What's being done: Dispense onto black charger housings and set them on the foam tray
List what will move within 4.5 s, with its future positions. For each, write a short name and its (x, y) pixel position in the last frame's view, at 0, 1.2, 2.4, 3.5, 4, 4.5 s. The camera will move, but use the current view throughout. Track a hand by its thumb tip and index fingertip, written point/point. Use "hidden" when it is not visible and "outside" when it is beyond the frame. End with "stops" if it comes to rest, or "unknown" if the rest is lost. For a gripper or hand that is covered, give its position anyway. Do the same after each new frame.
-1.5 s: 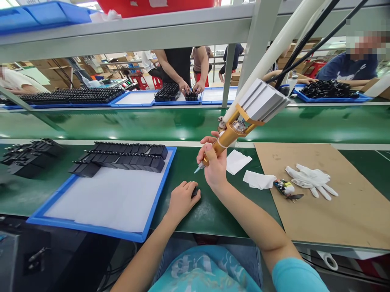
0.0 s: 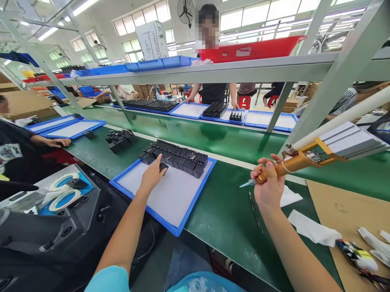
black charger housing: (163, 167) (149, 159) (155, 160) stops
left hand: (166, 168)/(161, 155) (156, 160)/(140, 160) (176, 167)/(176, 170) unknown

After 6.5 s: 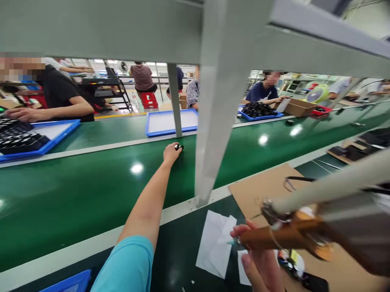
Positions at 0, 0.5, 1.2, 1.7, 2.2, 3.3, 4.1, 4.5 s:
gold glue dispenser gun: (286, 235) (276, 223) (264, 208) (259, 228) (248, 210) (254, 199) (251, 202) (251, 203)

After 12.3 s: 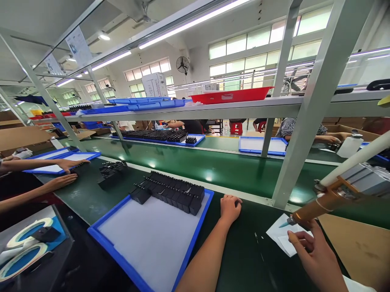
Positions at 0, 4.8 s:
left hand: (238, 204)/(242, 203) (226, 205)/(227, 196)

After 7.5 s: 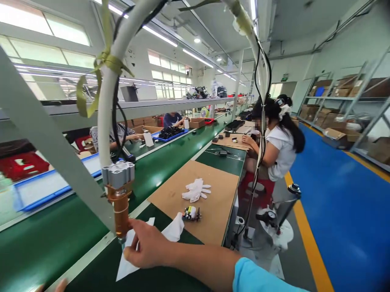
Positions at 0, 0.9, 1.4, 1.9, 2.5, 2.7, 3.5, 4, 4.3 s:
gold glue dispenser gun: (121, 204) (135, 198) (142, 194) (148, 199) (142, 202) (131, 207) (110, 220) (118, 211) (134, 205)
black charger housing: (134, 196) (134, 196) (134, 196) outside outside hidden outside outside outside

